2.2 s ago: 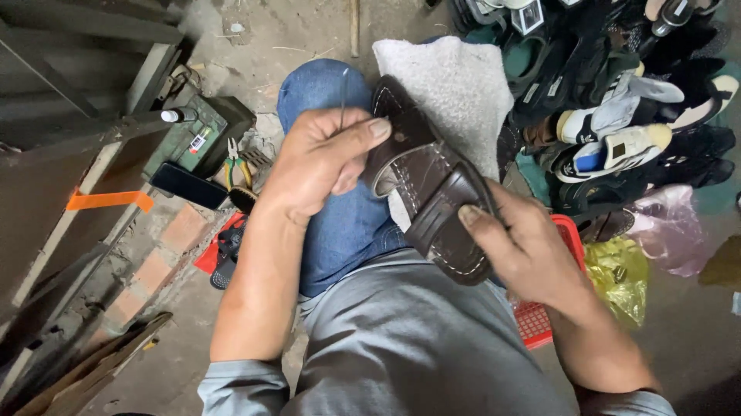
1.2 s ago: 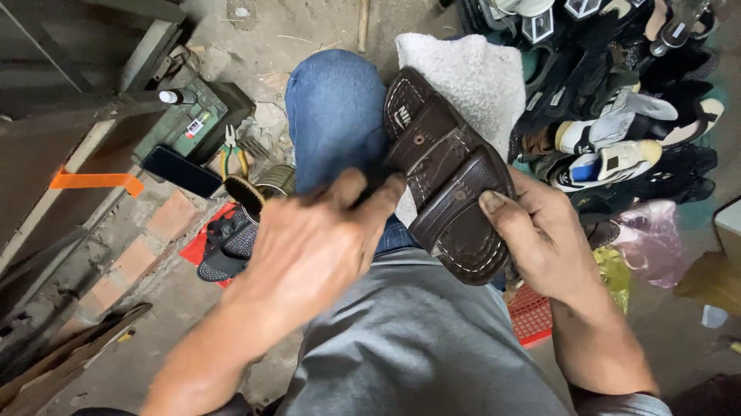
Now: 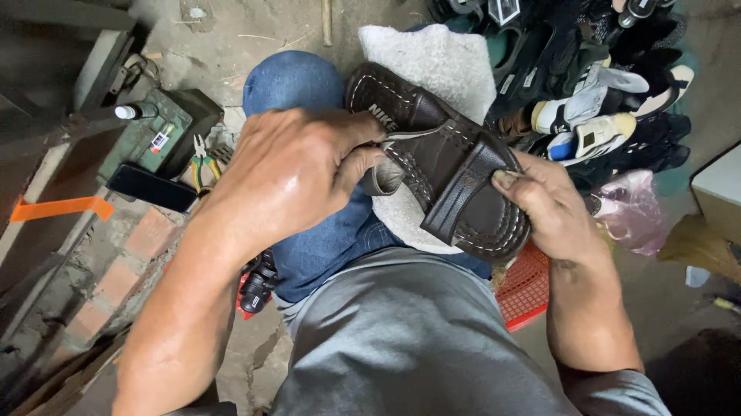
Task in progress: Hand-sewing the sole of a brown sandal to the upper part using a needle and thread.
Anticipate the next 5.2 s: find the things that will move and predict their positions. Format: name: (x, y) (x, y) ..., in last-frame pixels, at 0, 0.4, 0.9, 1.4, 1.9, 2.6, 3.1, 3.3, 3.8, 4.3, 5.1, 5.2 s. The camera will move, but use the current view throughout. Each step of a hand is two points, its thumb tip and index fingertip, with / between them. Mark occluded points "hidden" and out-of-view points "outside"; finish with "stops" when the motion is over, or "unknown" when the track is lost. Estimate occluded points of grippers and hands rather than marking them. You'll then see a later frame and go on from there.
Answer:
brown leather sandal: (438, 162) (441, 164) (439, 165) (397, 167) (392, 167) (390, 170) (376, 178) (354, 183) (352, 179) (358, 173) (357, 171) (367, 172)
sewing awl: (353, 150) (371, 149) (373, 154) (352, 185) (357, 176) (366, 172) (354, 177) (323, 172) hidden hidden (249, 218) (260, 218)
dark sewing thread: hidden hidden hidden hidden (478, 197) (478, 197) (478, 197) (460, 190) (414, 171) (369, 153) (377, 152) (312, 190)
left hand: (381, 153)/(380, 141) (388, 156)/(385, 136) (386, 157)/(385, 143) (350, 195)/(344, 191) (366, 175)/(350, 193) (369, 178)/(355, 192) (354, 185)/(335, 200) (321, 176)/(325, 172) (321, 172)/(321, 176) (334, 160)/(329, 175) (281, 224)/(242, 223) (294, 224)/(251, 217)
right hand: (506, 183)/(522, 202) (504, 184)/(521, 207) (488, 193)/(490, 209) (419, 241)/(421, 170) (403, 244)/(417, 176) (407, 242)/(416, 175) (365, 270)/(392, 182) (435, 175)/(436, 177) (401, 195)/(396, 194) (389, 163)/(367, 139) (400, 161)/(382, 147) (401, 175)/(378, 169)

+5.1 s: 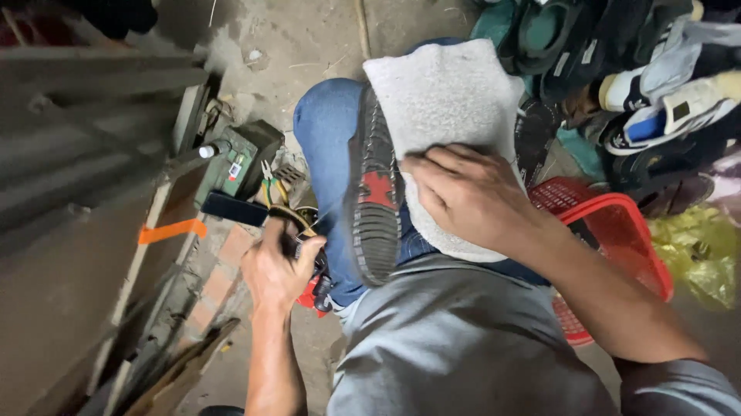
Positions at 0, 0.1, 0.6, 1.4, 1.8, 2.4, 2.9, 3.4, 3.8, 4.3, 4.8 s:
brown leather sandal: (375, 188) (384, 189) (379, 199) (388, 198) (384, 201) (419, 176) (415, 164) (422, 173) (425, 161) (422, 162) (420, 169)
sewing awl: (295, 235) (304, 234) (317, 226) (324, 222) (322, 219) (394, 254) (438, 269) (370, 212) (379, 189) (374, 201) (340, 213)
dark sewing thread: (401, 165) (347, 205) (352, 196) (353, 194) (455, 153) (471, 140) hidden hidden hidden hidden hidden
left hand: (322, 238)/(291, 239) (332, 238)/(298, 233) (343, 236)/(312, 220) (357, 207)/(344, 195) (342, 212)/(340, 205) (418, 243)/(405, 259) (460, 256)/(473, 242) (386, 202)/(390, 191) (397, 184)/(391, 176) (396, 193)/(403, 191) (370, 197)/(382, 192)
right hand: (416, 175)/(398, 164) (418, 189)/(395, 185) (340, 211)/(332, 191) (345, 197)/(357, 194) (351, 213)/(347, 200) (471, 207)/(460, 199) (457, 225)/(453, 214) (493, 218)/(484, 210) (465, 216)/(435, 200) (451, 214)/(426, 185) (468, 229)/(459, 218)

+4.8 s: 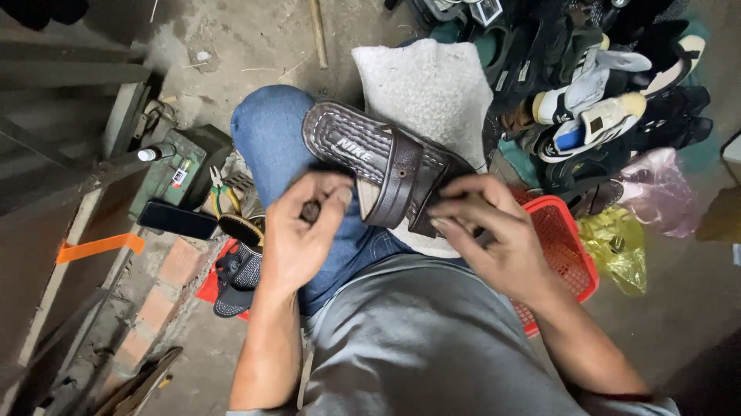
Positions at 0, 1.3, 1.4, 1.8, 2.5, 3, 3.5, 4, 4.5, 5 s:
brown leather sandal: (391, 165) (360, 191) (360, 192) (368, 185) (394, 188) (408, 188) (418, 187) (418, 189) (426, 181) (428, 177)
sewing awl: (310, 210) (305, 248) (302, 248) (331, 247) (391, 251) (366, 254) (344, 241) (345, 231) (346, 222) (347, 208)
dark sewing thread: hidden (435, 172) (449, 178) (428, 170) hidden hidden hidden hidden hidden hidden
left hand: (342, 193)/(353, 188) (324, 236)/(345, 217) (320, 233)/(341, 212) (347, 241)/(362, 212) (396, 241)/(407, 206) (376, 242)/(389, 202) (358, 225)/(384, 190) (367, 262)/(372, 222) (352, 198)/(382, 176) (359, 197)/(387, 174)
right hand: (438, 222)/(429, 212) (399, 191)/(382, 160) (380, 192)/(383, 199) (642, 143)/(648, 177) (445, 269)/(475, 263) (450, 229)/(447, 237) (468, 220)/(456, 218) (464, 225)/(451, 214) (488, 200)/(485, 214) (489, 192)/(477, 193)

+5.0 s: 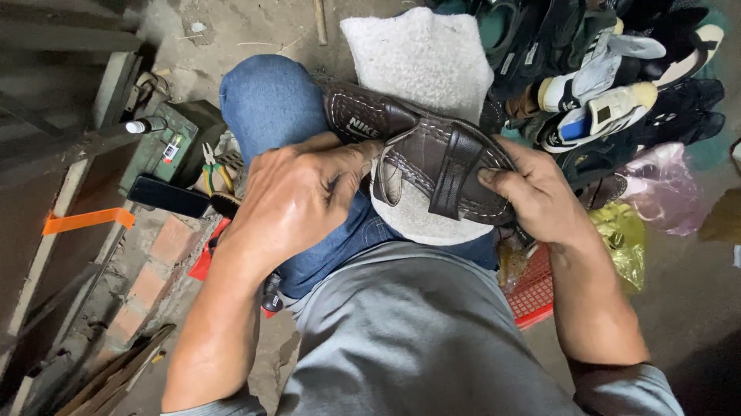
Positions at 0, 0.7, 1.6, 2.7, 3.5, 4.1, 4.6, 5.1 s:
brown leather sandal: (423, 156) (421, 153) (394, 166) (384, 162) (384, 162) (383, 161) (378, 170) (384, 155)
sewing awl: (333, 185) (339, 189) (320, 226) hidden (334, 199) (336, 203) (326, 190) (371, 167)
left hand: (346, 173)/(378, 151) (353, 176)/(378, 166) (341, 199)/(366, 172) (356, 188)/(372, 164) (349, 188)/(376, 162) (369, 187)/(379, 163) (336, 196)/(347, 181) (369, 176)/(370, 158)
right hand: (487, 176)/(473, 176) (487, 175)/(480, 179) (427, 237)/(420, 171) (415, 236)/(412, 175) (421, 231)/(415, 171) (422, 230)/(416, 170) (411, 249)/(399, 183) (414, 237)/(410, 175)

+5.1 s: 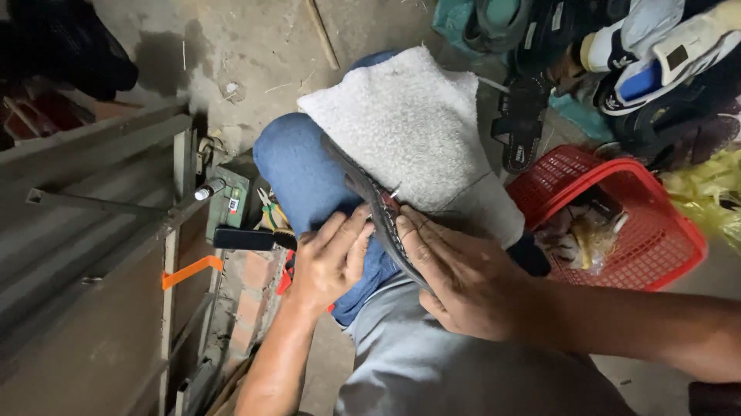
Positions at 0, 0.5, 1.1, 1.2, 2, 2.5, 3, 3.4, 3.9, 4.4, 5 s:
brown leather sandal: (376, 208) (358, 231) (352, 228) (352, 224) (340, 228) (343, 239) (347, 242) (354, 231) (332, 240) (345, 234) (357, 230)
sewing awl: (368, 220) (320, 233) (316, 236) (315, 237) (311, 239) (304, 267) (300, 269) (306, 284) hidden hidden (295, 285)
dark sewing thread: (457, 196) (393, 210) (367, 210) (371, 238) (368, 205) (335, 231) (333, 231) (335, 235) (345, 241) (477, 209) (407, 235)
left hand: (368, 229)/(367, 211) (327, 233)/(334, 227) (331, 236)/(334, 234) (336, 237)/(340, 220) (342, 244)/(309, 247) (326, 261)/(307, 275) (312, 261)/(303, 274) (324, 263)/(314, 283) (316, 271)/(326, 269) (325, 267)/(332, 288) (321, 257)/(318, 279)
right hand: (424, 279)/(400, 228) (386, 281)/(412, 267) (378, 237)/(387, 242) (392, 261)/(381, 265) (367, 223)/(350, 201) (394, 241)/(370, 237) (311, 250)/(307, 239) (317, 237)/(320, 235) (312, 275)/(306, 210) (361, 328)/(344, 255) (399, 254)/(426, 261)

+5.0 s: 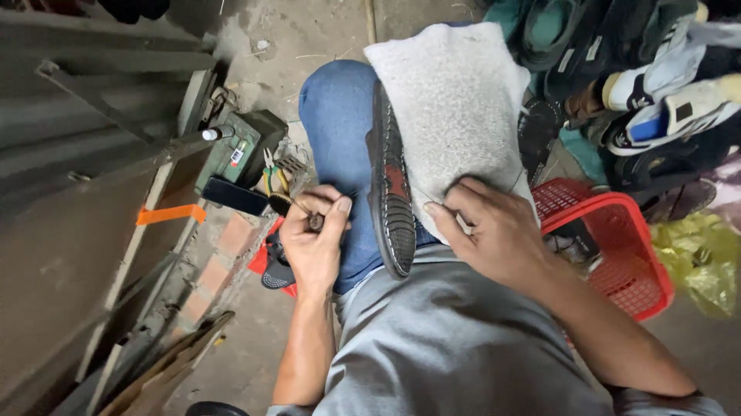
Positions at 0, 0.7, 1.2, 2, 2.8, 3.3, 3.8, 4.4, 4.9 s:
brown leather sandal: (390, 179) (388, 173) (427, 171) (440, 166) (439, 170) (435, 167) (443, 164) (383, 180) (383, 180)
sewing awl: (314, 220) (355, 224) (383, 223) (374, 214) (380, 203) (398, 178) (385, 184) (328, 226) (281, 261)
dark sewing thread: (431, 202) hidden hidden hidden hidden hidden hidden (445, 208) (431, 164)
left hand: (347, 197)/(338, 220) (376, 213)/(372, 188) (400, 203)/(398, 171) (403, 191)/(403, 197) (384, 193)/(396, 166) (402, 164)/(395, 158) (420, 177)/(416, 174) (352, 221)/(363, 229) (313, 255)/(323, 259)
right hand: (430, 208)/(453, 222) (391, 274)/(415, 184) (474, 226)/(473, 237) (486, 214)/(493, 224) (491, 207)/(488, 225) (491, 204)/(499, 234) (510, 198)/(517, 223) (517, 191)/(521, 210) (582, 130)/(609, 119)

